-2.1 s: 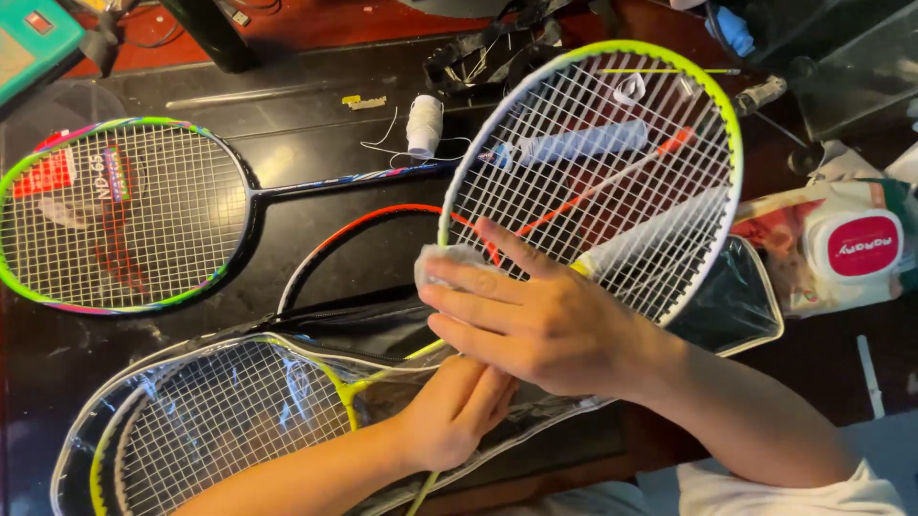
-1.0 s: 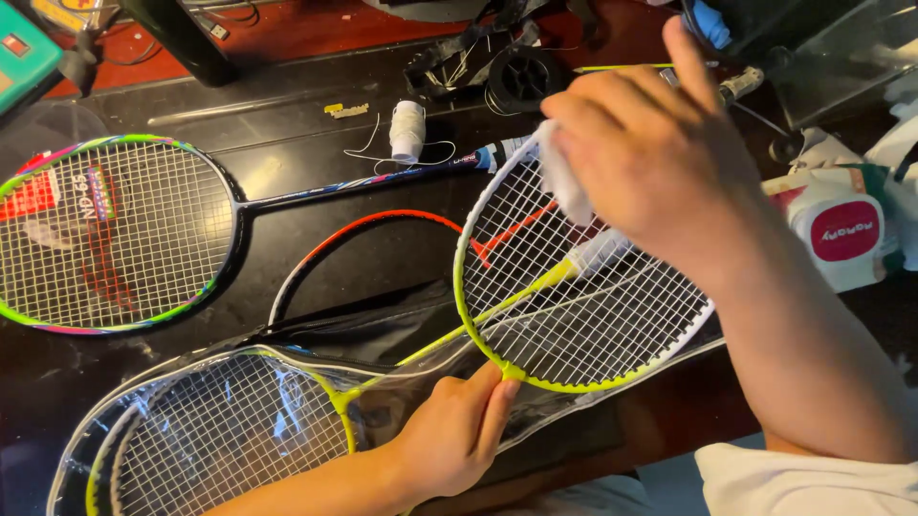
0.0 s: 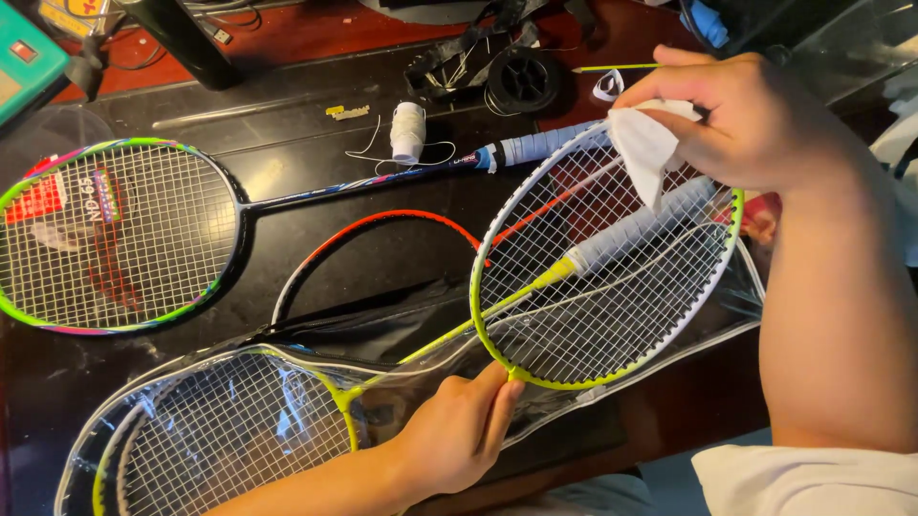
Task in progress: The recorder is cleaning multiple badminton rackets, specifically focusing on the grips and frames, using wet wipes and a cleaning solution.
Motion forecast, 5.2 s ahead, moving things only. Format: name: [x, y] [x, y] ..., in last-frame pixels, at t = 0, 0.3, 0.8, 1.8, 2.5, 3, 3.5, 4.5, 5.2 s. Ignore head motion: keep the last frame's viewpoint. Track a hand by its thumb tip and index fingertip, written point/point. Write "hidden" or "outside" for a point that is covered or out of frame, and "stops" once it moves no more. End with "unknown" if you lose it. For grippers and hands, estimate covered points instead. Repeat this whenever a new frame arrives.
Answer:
yellow and white racket with black striped grip: [591, 272] [583, 278] [579, 271] [556, 248] [587, 300] [589, 285] [494, 208] [382, 185] [214, 412]
white wet wipe: [648, 143] [568, 204] [654, 148] [657, 118] [540, 242] [677, 158] [599, 246] [506, 466] [625, 396]
left hand: [517, 390]/[512, 392] [521, 390]/[513, 391] [514, 388]/[510, 389] [497, 370]/[502, 387] [517, 395]/[526, 399] [515, 396]/[518, 412] [476, 354]/[479, 387] [434, 314]/[484, 342] outside
right hand: [632, 121]/[618, 110] [560, 179]/[551, 161] [648, 134]/[631, 125] [690, 90]/[688, 86] [529, 233]/[511, 220] [689, 151]/[678, 131] [618, 237]/[608, 237] [511, 463]/[465, 448] [589, 413]/[578, 358]

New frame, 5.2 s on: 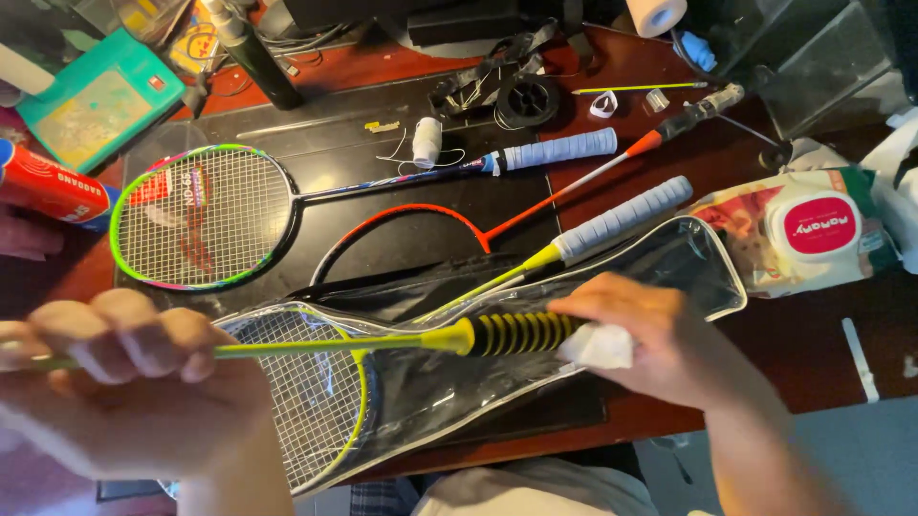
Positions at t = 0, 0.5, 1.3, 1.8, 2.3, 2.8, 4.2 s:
yellow and white racket with black striped grip: [273, 350] [333, 245] [341, 177] stops
white wet wipe: [598, 345] [689, 213] [596, 121] [590, 121] [619, 176] [667, 232] [639, 244]
unstrung yellow racket with pale blue grip: [445, 307] [445, 307] [445, 307] [445, 307] [445, 307] [445, 307] [474, 260]
clear and black racket bag: [452, 376] [452, 376] [452, 376] [452, 376] [460, 350] [476, 331] [435, 340]
left hand: [23, 376]/[110, 381] [310, 249]/[334, 230] [337, 176]/[342, 179] [385, 197]/[367, 184] [480, 267]/[465, 255] [493, 269]/[472, 268] [365, 308]/[329, 309]
right hand: [569, 363]/[556, 310] [693, 226]/[649, 181] [604, 130]/[573, 107] [601, 130]/[575, 102] [630, 183]/[614, 160] [664, 231]/[676, 218] [655, 197]/[636, 203]

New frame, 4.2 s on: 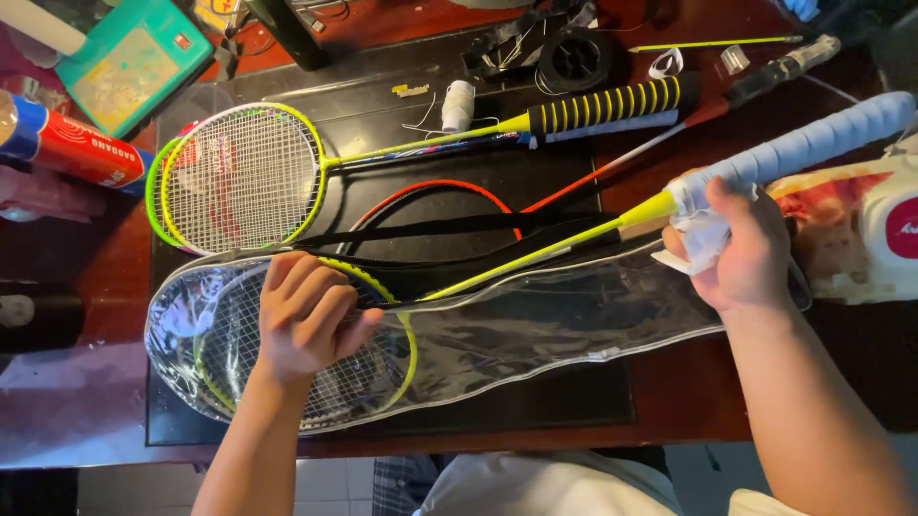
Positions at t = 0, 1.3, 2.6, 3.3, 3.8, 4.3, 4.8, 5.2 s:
white wet wipe: [697, 239] [889, 213] [629, 202] [628, 262] [646, 293] [668, 202] [518, 318] [593, 242]
unstrung yellow racket with pale blue grip: [502, 269] [656, 116] [370, 314] [362, 326] [359, 328] [357, 336] [364, 335] [351, 341]
clear and black racket bag: [459, 333] [413, 292] stops
left hand: [384, 304]/[347, 303] [278, 223]/[248, 185] [512, 298]/[479, 274] [513, 314]/[481, 279] [512, 323]/[478, 287] [507, 332]/[478, 293] [507, 330]/[481, 289] [492, 307]/[461, 273]
right hand: [723, 186]/[699, 191] outside [640, 171]/[624, 151] [599, 259]/[605, 221] [627, 323]/[605, 255] [666, 217]/[647, 192] [538, 315]/[526, 282] [604, 229]/[595, 209]

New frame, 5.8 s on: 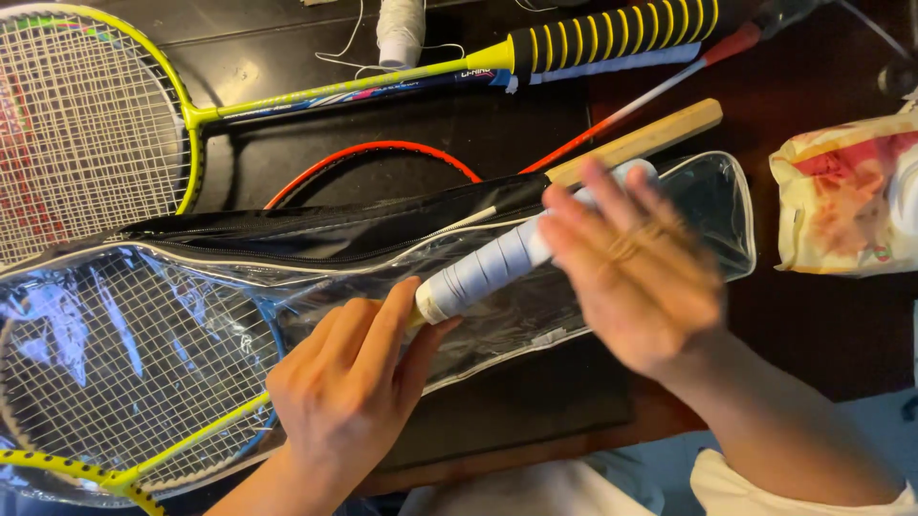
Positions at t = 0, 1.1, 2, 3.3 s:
white wet wipe: [552, 236] [538, 329] [509, 253] [613, 336]
unstrung yellow racket with pale blue grip: [258, 403] [273, 389] [287, 390] [298, 382]
left hand: [441, 318]/[411, 276] [452, 327]/[426, 279] [464, 340]/[446, 291] [478, 379]/[472, 323]
right hand: [556, 246]/[540, 226] [575, 355]/[594, 330] [508, 349]/[498, 322] [626, 324]/[645, 304]

